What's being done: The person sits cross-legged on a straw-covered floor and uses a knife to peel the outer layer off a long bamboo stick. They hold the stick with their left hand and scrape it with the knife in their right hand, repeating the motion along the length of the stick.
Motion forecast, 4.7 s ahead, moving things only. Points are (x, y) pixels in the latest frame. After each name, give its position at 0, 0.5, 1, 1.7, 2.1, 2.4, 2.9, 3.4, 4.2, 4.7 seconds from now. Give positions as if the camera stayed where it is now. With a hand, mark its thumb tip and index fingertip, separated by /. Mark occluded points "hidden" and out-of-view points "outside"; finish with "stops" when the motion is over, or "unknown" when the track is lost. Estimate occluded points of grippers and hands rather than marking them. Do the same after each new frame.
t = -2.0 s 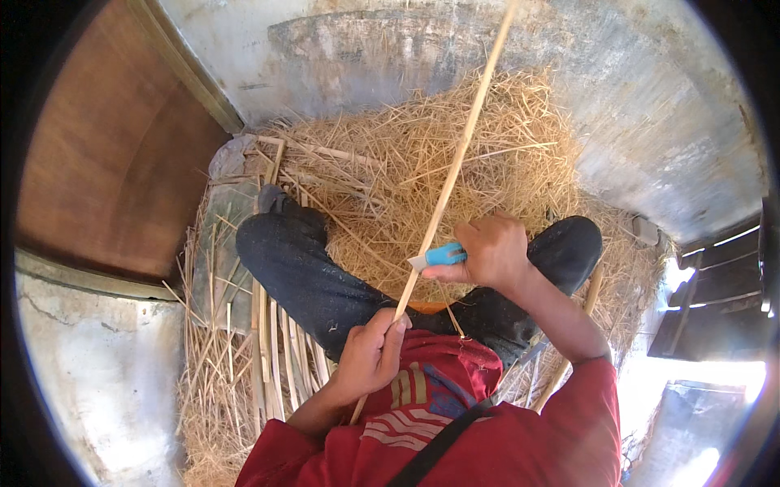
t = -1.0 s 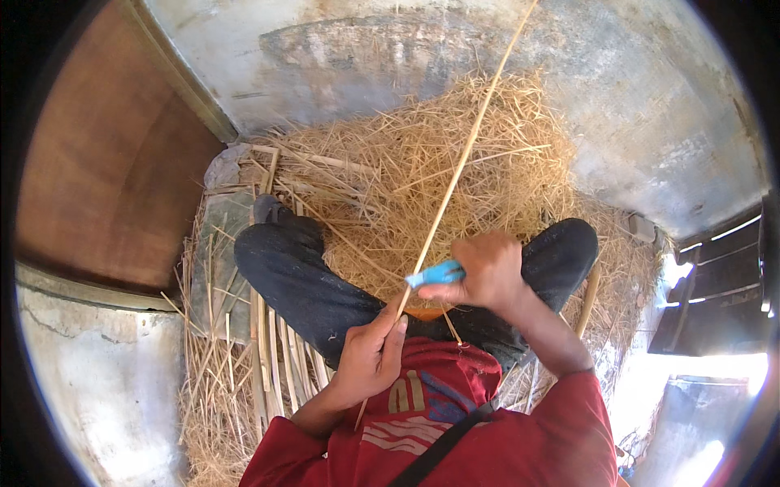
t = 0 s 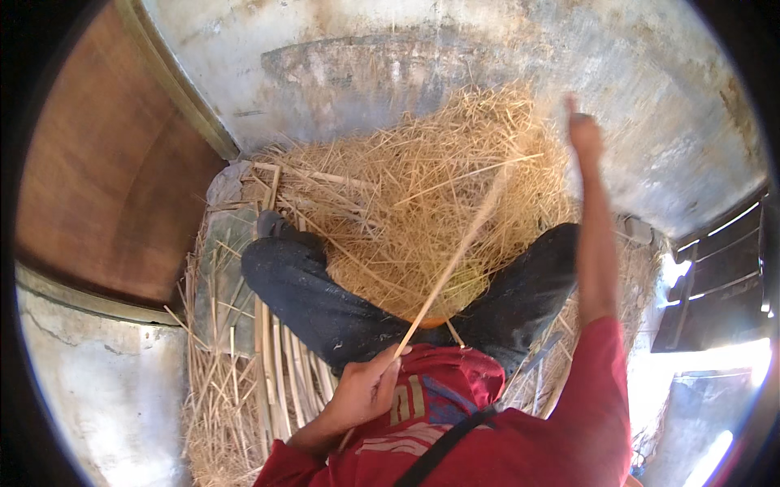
long bamboo stick: (463, 248) (433, 201) (415, 190) (465, 181) (467, 155) (459, 135) (439, 157) (438, 208) (404, 211) (397, 209)
blue utility knife: (451, 222) (433, 262) (425, 252) (504, 123) (493, 127) (472, 142) (445, 195) (461, 156) (422, 200) (403, 240)
left hand: (390, 365)/(397, 344) (397, 336)/(409, 326) (388, 323)/(398, 313) (388, 346)/(396, 345) (392, 314)/(399, 309) (429, 212)/(437, 202) (420, 217)/(418, 197) (405, 285)/(407, 267) (387, 285)/(384, 266) (382, 281)/(380, 262)
right hand: (526, 123)/(541, 144) (418, 280)/(462, 254) (407, 281)/(456, 241) (495, 138)/(492, 157) (458, 124)/(460, 149) (449, 144)/(451, 159) (431, 212)/(471, 192) (435, 177)/(465, 179) (407, 220)/(439, 216) (395, 256)/(426, 240)

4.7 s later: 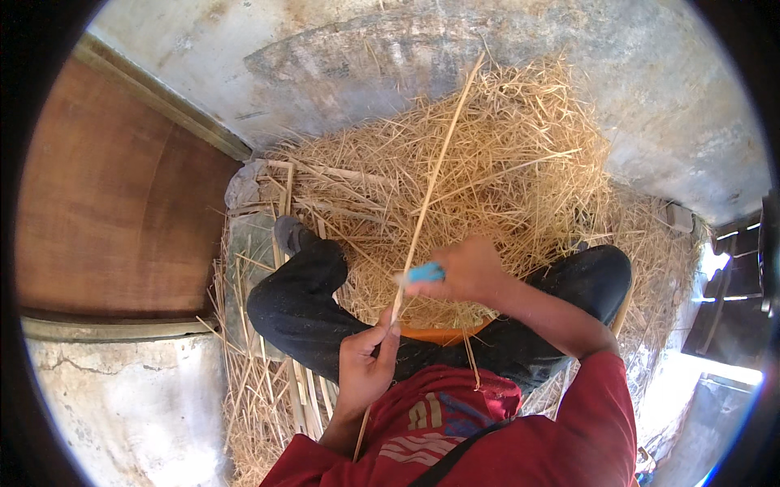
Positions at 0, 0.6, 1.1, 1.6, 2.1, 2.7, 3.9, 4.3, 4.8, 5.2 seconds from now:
long bamboo stick: (414, 243) (426, 250) (410, 239) (413, 260) (401, 258) (406, 267) (440, 261) (493, 264) (414, 236) (413, 229)
blue utility knife: (424, 274) (455, 201) (422, 271) (438, 236) (417, 289) (423, 288) (486, 175) (463, 218) (430, 276) (423, 278)
left hand: (396, 329)/(395, 306) (404, 339)/(405, 317) (396, 322)/(399, 298) (394, 342)/(402, 326) (381, 333)/(404, 322) (387, 346)/(409, 333) (401, 378)/(414, 356) (398, 413)/(411, 396) (395, 323)/(402, 302) (394, 324)/(405, 303)
right hand: (413, 296)/(452, 270) (435, 223)/(472, 216) (413, 293)/(448, 261) (419, 260)/(453, 249) (405, 308)/(443, 286) (414, 285)/(453, 265) (462, 184)/(494, 188) (563, 81)/(579, 111) (421, 295)/(453, 269) (416, 293)/(453, 264)

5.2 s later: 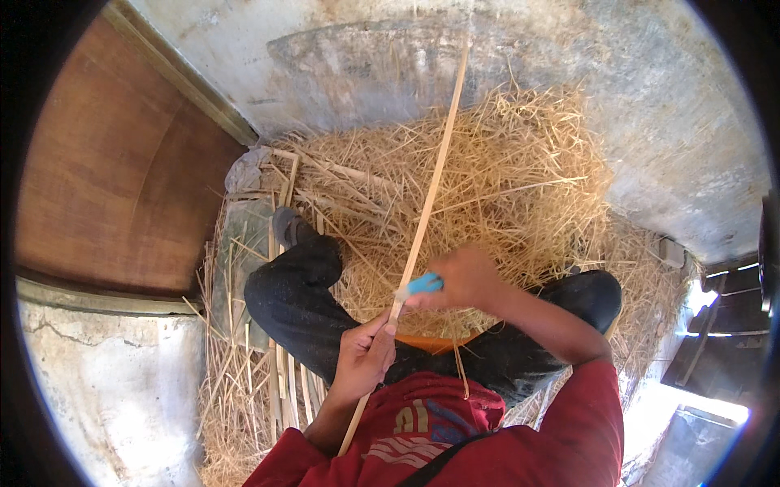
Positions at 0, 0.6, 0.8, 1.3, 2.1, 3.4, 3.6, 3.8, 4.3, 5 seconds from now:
long bamboo stick: (419, 236) (428, 251) (425, 242) (422, 246) (473, 285) (416, 235) (429, 245) (416, 243) stops
blue utility knife: (423, 285) (445, 255) (443, 252) (445, 243) hidden (435, 260) (472, 198) (423, 296) (428, 286) (420, 300)
left hand: (392, 328)/(403, 307) (394, 347)/(407, 328) (391, 346)/(404, 325) (391, 347)/(402, 324) (400, 402)/(408, 380) (394, 330)/(396, 305) (394, 347)/(398, 322) (392, 344)/(394, 320) (392, 352)/(395, 329) (393, 343)/(394, 321)
right hand: (415, 299)/(452, 275) (434, 267)/(468, 251) (427, 273)/(457, 254) (429, 266)/(464, 249) (560, 113)/(573, 141) (422, 286)/(460, 252) (443, 226)/(479, 216) (418, 305)/(449, 274) (418, 300)/(452, 274) (413, 313)/(450, 282)

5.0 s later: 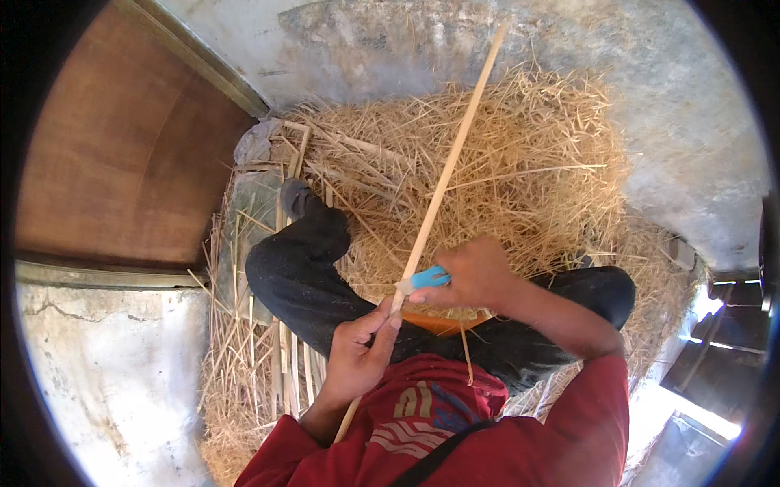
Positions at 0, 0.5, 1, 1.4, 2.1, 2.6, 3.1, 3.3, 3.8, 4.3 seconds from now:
long bamboo stick: (428, 223) (427, 214) (415, 206) (434, 228) (435, 234) (430, 226) (421, 219) stops
blue utility knife: (428, 279) (439, 247) (428, 275) (463, 207) (473, 181) (461, 190) (440, 236) (427, 264) (448, 223) (429, 252)
left hand: (398, 322)/(399, 299) (398, 311)/(400, 284) (383, 313)/(395, 291) (393, 323)/(403, 300) (399, 326)/(403, 299) (398, 326)/(405, 299) (392, 318)/(393, 293) stops
right hand: (420, 291)/(460, 261) (426, 275)/(466, 237) (419, 293)/(457, 263) (439, 235)/(479, 222) (442, 215)/(477, 209) (444, 204)/(481, 203) (423, 261)/(465, 239) (417, 275)/(456, 249) (425, 253)/(463, 230) (420, 261)/(459, 239)

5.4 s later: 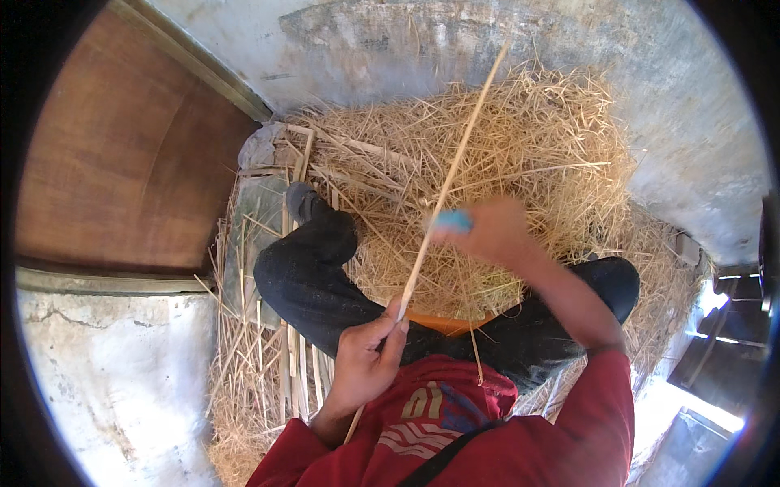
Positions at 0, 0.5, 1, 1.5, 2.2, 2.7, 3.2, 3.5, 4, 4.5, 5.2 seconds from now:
blue utility knife: (452, 220) (460, 213) (427, 274) (437, 259) (446, 242) (461, 209) (462, 203) (489, 175) (473, 194) (432, 267) (445, 230)
left hand: (402, 327)/(401, 298) (403, 325)/(402, 297) (394, 327)/(398, 304) (400, 321)/(401, 295) (401, 333)/(402, 308) (401, 326)/(404, 310) (396, 328)/(397, 315) (389, 349)/(391, 328) (398, 336)/(400, 312) (393, 341)/(395, 318) (388, 352)/(389, 325)
right hand: (433, 241)/(471, 226) (434, 241)/(474, 233) (419, 281)/(458, 261) (427, 276)/(463, 255) (435, 255)/(472, 248) (444, 224)/(480, 220) (446, 218)/(486, 206) (467, 189)/(499, 197) (442, 225)/(479, 222) (427, 257)/(466, 242) (435, 229)/(473, 226)

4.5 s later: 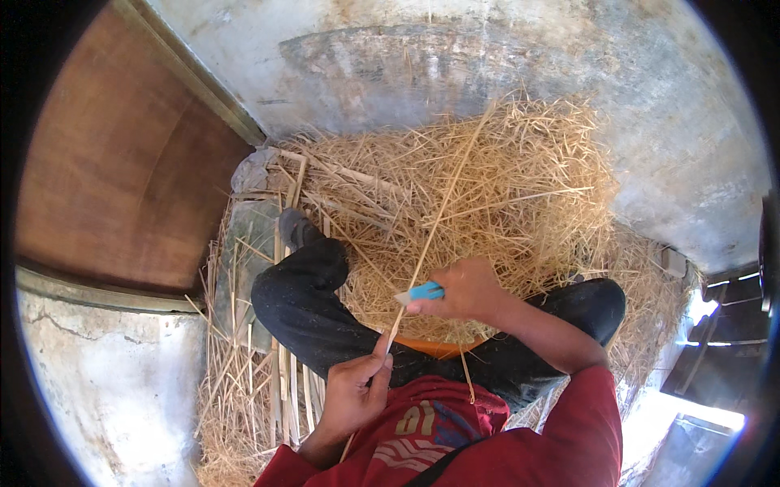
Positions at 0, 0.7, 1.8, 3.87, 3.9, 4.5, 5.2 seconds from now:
long bamboo stick: (417, 270) (418, 267) (419, 247) (435, 255) (430, 252) (428, 251) (458, 274)
blue utility knife: (424, 292) (437, 256) (456, 267) (462, 222) (449, 245) (438, 264) (516, 176)
left hand: (389, 362)/(391, 340) (384, 373)/(384, 347) (390, 338)/(393, 313) (406, 353)/(407, 323) (404, 351)/(405, 322) (402, 354)/(405, 328) (409, 381)/(410, 360)
right hand: (420, 282)/(456, 268) (427, 256)/(463, 253) (452, 270)/(485, 260) (436, 258)/(469, 246) (430, 275)/(464, 259) (434, 264)/(461, 244) (487, 174)/(510, 204)

